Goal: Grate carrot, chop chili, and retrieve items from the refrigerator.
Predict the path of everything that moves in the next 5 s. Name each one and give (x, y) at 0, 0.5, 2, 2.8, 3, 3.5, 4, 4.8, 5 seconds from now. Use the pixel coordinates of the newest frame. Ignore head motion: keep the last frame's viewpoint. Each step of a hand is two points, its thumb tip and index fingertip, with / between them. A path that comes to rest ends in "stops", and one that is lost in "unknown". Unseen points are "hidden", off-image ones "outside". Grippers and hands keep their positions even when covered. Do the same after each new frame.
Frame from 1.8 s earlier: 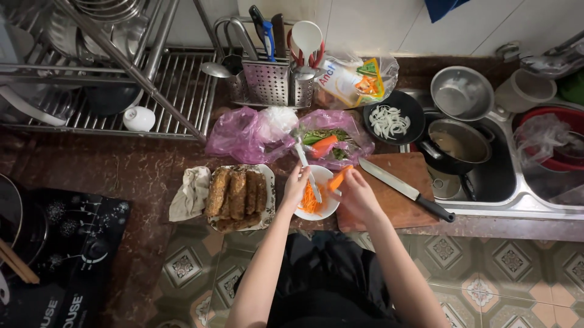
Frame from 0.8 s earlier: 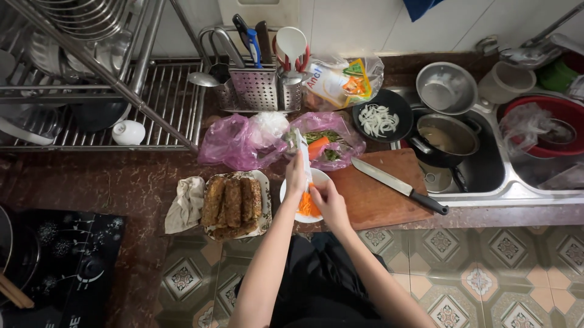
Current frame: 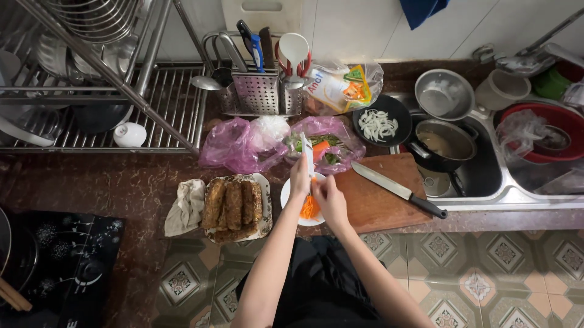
white handheld grater: (308, 161) (318, 169) (315, 167) (310, 170) (312, 170) (313, 177) (311, 174) (310, 163) (305, 163)
slim peeled carrot piece: (315, 186) (324, 171) (321, 180) (316, 175) (317, 179) (338, 190) (331, 169) (315, 169) (312, 188)
left hand: (303, 155)/(312, 157) (314, 164)/(321, 166) (311, 162)/(320, 167) (308, 166)/(316, 167) (307, 167)/(317, 172) (311, 170)/(305, 159) (306, 164)/(315, 166) (304, 159)/(314, 167) (299, 156)/(309, 160)
right hand: (314, 186)/(322, 186) (325, 161)/(332, 161) (319, 181)/(325, 179) (315, 171)/(322, 166) (316, 180)/(323, 177) (343, 187)/(341, 180) (330, 166)/(334, 160) (314, 172)/(320, 170) (311, 193)/(319, 191)

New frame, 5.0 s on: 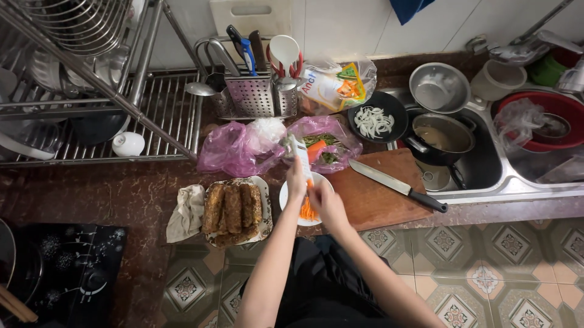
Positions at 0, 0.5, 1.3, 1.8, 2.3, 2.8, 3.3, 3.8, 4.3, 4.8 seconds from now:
white handheld grater: (303, 164) (305, 177) (305, 174) (301, 173) (308, 168) (309, 176) (310, 169) (304, 177) (305, 176) (303, 169)
slim peeled carrot piece: (310, 189) (332, 182) (309, 170) (314, 194) (313, 173) (322, 184) (312, 179) (318, 197) (316, 180) (306, 188)
left hand: (296, 158)/(307, 161) (306, 172)/(297, 160) (301, 167)/(311, 168) (291, 160)/(304, 163) (303, 166)/(314, 169) (302, 166)/(313, 172) (305, 167)/(316, 176) (300, 171)/(310, 174) stops
right hand: (310, 193)/(317, 191) (335, 181)/(331, 173) (308, 166)/(314, 163) (315, 194)/(321, 193) (312, 177)/(317, 175) (322, 177)/(328, 173) (313, 183)/(318, 181) (323, 199)/(324, 187) (312, 169)/(321, 165) (304, 188)/(311, 188)

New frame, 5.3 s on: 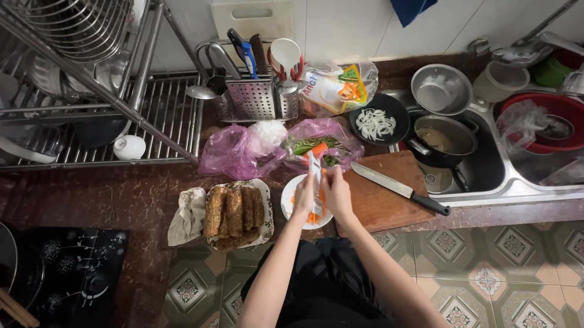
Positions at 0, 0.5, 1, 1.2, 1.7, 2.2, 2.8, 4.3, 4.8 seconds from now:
slim peeled carrot piece: (323, 185) (313, 197) (324, 173) (316, 175) (313, 207) (320, 175) (315, 204) (318, 203) (318, 180)
left hand: (310, 171)/(319, 176) (302, 169)/(312, 174) (310, 172)/(319, 178) (309, 171)/(318, 176) (302, 172)/(313, 178) (310, 171)/(320, 175) (302, 167)/(313, 172) (296, 168)/(304, 166) (307, 176)/(317, 176)
right hand: (321, 176)/(327, 176) (312, 198)/(317, 197) (321, 169)/(327, 168) (314, 174)/(320, 174) (313, 209)/(319, 205) (317, 171)/(323, 171) (314, 207)/(319, 206) (314, 213)/(320, 212) (316, 176)/(321, 175)

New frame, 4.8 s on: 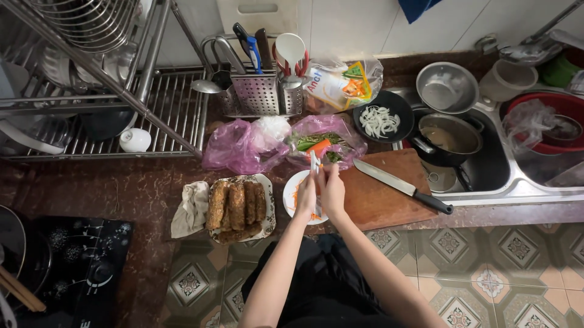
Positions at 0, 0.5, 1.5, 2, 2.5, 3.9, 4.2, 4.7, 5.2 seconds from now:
white handheld grater: (315, 175) (311, 174) (314, 178) (311, 170) (304, 195) (292, 178) (300, 185) (299, 185) (291, 184)
slim peeled carrot piece: (321, 176) (317, 198) (323, 175) (354, 131) (388, 84) hidden hidden hidden hidden
left hand: (311, 172)/(320, 172) (307, 170)/(317, 173) (310, 168)/(319, 172) (309, 164)/(319, 167) (315, 180)/(310, 173) (294, 173)/(290, 176) (301, 179)/(302, 176) (301, 184)/(301, 181) (288, 180)/(295, 175)
right hand: (319, 171)/(325, 171) (316, 199)/(321, 199) (322, 157)/(330, 160) (322, 185)/(326, 186) (402, 74)/(410, 67) (320, 183)/(322, 170) (315, 173)/(321, 167) (327, 176)/(326, 170) (331, 198)/(313, 182)

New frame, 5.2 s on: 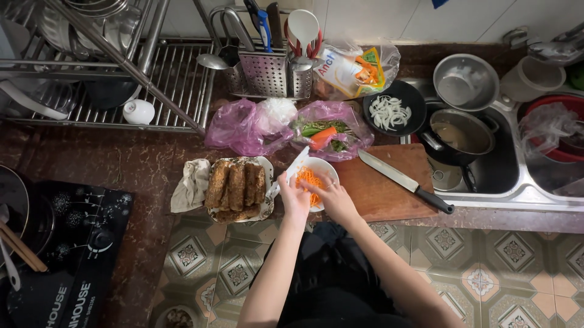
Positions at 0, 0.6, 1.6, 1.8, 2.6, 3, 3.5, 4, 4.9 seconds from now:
white handheld grater: (289, 172) (286, 166) (282, 147) (282, 147) (277, 152) stops
thick carrot piece: (323, 136) (323, 136) (323, 136) (323, 136) (323, 136) (323, 136) (318, 130) (321, 120) (319, 118)
pink plastic bag of herbs: (332, 129) (332, 129) (332, 129) (332, 129) (332, 129) (327, 127) (323, 131) (318, 130) (317, 127)
left hand: (282, 174)/(290, 167) (288, 165)/(274, 163) (225, 141)/(218, 131) (200, 147)/(193, 149) (204, 103)/(197, 87) (292, 124)/(295, 116) (334, 147)/(339, 139) (335, 155)/(335, 153) (325, 131)/(324, 131)
right hand: (324, 195)/(307, 178) (328, 176)/(330, 154) (288, 147)/(278, 131) (291, 143)/(281, 125) (276, 142)/(273, 133) (332, 126)/(330, 118) (346, 147)/(343, 147) (336, 132)/(337, 118) (339, 113)/(344, 100)

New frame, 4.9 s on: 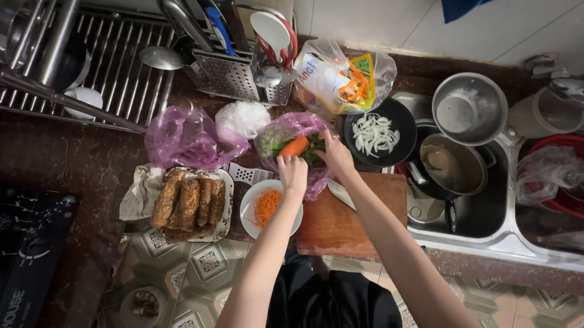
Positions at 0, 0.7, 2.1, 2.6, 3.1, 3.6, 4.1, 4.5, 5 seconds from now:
large black-handled knife: (359, 208) (359, 208) (359, 208) (380, 221) (402, 243) (369, 259) (370, 260) (365, 250) (368, 261)
small chili pepper: hidden hidden hidden (340, 192) (367, 240) stops
left hand: (298, 165)/(298, 164) (299, 166)/(299, 166) (326, 173)/(320, 165) (339, 190)/(342, 182) (366, 242)/(363, 234) (366, 239)/(363, 231) stops
right hand: (315, 151)/(323, 136) (390, 214)/(398, 207) (405, 261)/(409, 255) (387, 251)/(401, 235) (417, 291)/(421, 269) (391, 308)/(393, 284) (391, 311)/(394, 287) (385, 301)/(387, 276) (391, 315)/(393, 290)

